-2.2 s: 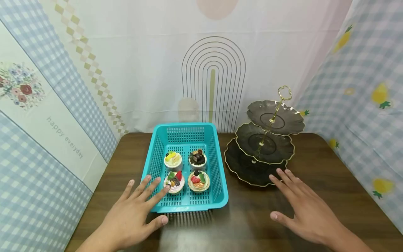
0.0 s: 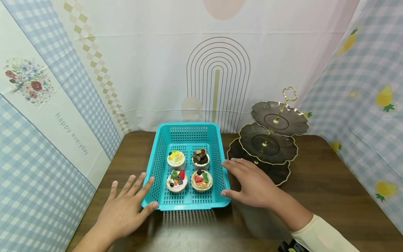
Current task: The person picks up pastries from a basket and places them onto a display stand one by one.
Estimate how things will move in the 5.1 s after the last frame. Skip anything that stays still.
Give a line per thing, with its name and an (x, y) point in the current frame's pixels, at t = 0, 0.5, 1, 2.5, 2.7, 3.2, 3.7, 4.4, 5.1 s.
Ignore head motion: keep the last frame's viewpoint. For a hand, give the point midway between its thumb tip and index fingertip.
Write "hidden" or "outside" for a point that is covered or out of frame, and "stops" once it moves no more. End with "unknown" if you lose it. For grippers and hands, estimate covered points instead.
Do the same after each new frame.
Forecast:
cream-frosted cupcake with strawberry, blackberry and mint leaf: (202, 181) (202, 181) (202, 181) (202, 181) (202, 181) (198, 182) (196, 182) (197, 176) (211, 168)
right hand: (223, 178) (215, 178) (208, 179) (207, 187) (207, 186) (204, 184) (201, 183) (199, 175) (213, 170)

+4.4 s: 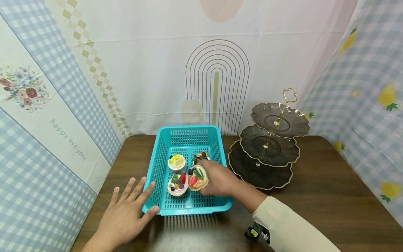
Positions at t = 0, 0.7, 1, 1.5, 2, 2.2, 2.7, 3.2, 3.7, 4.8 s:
cream-frosted cupcake with strawberry, blackberry and mint leaf: (198, 179) (212, 171) (219, 170) (232, 173) (245, 179) (248, 181) (256, 179) (262, 175) (265, 172) (268, 169)
right hand: (200, 178) (214, 173) (221, 170) (233, 175) (246, 180) (249, 181) (257, 179) (264, 176) (267, 173) (270, 171)

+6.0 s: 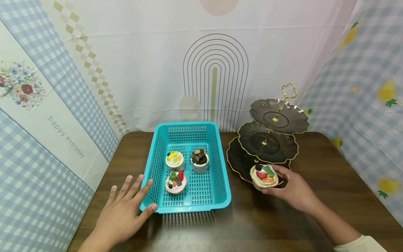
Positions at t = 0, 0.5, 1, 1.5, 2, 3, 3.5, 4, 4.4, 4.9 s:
cream-frosted cupcake with strawberry, blackberry and mint leaf: (264, 177) (271, 161) (290, 127) (286, 117) stops
right hand: (266, 177) (272, 163) (291, 129) (287, 118) (285, 117) (282, 127) (233, 162) (205, 171) (196, 177) (188, 182)

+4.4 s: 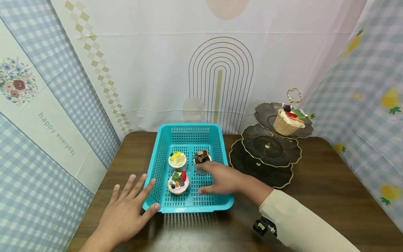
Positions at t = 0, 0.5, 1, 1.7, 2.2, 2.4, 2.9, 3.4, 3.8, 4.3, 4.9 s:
pink-frosted cupcake with mixed fruit: (178, 183) (178, 183) (178, 183) (178, 183) (179, 182) (179, 179) (187, 169) (210, 160) (230, 155) (250, 150) (268, 146)
right hand: (198, 178) (190, 183) (187, 182) (182, 186) (182, 183) (182, 180) (191, 169) (214, 160) (235, 155) (255, 150) (270, 148)

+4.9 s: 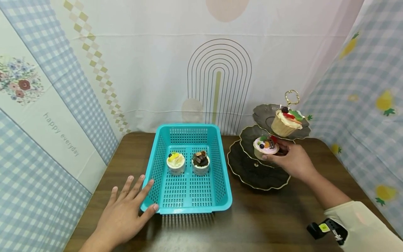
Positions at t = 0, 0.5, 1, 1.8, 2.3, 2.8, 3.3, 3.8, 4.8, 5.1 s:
chocolate-topped cupcake: (200, 162) (200, 162) (200, 162) (200, 162) (200, 162) (200, 162) (200, 162) (201, 162) (198, 156) (201, 150)
right hand: (268, 149) (272, 148) (272, 148) (273, 157) (242, 161) (218, 159) (206, 158) (202, 157) (200, 153) (201, 151)

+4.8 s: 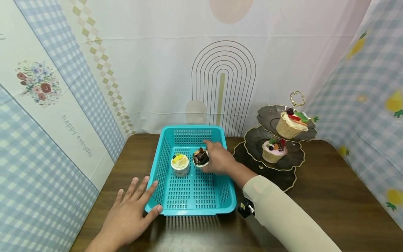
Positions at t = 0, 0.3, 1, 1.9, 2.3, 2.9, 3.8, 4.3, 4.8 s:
chocolate-topped cupcake: (201, 158) (204, 152) (212, 155) (244, 172) (252, 180) (255, 181) (248, 172) (251, 168) (250, 167)
right hand: (204, 154) (205, 152) (215, 155) (248, 170) (256, 179) (258, 180) (252, 171) (257, 167) (258, 163)

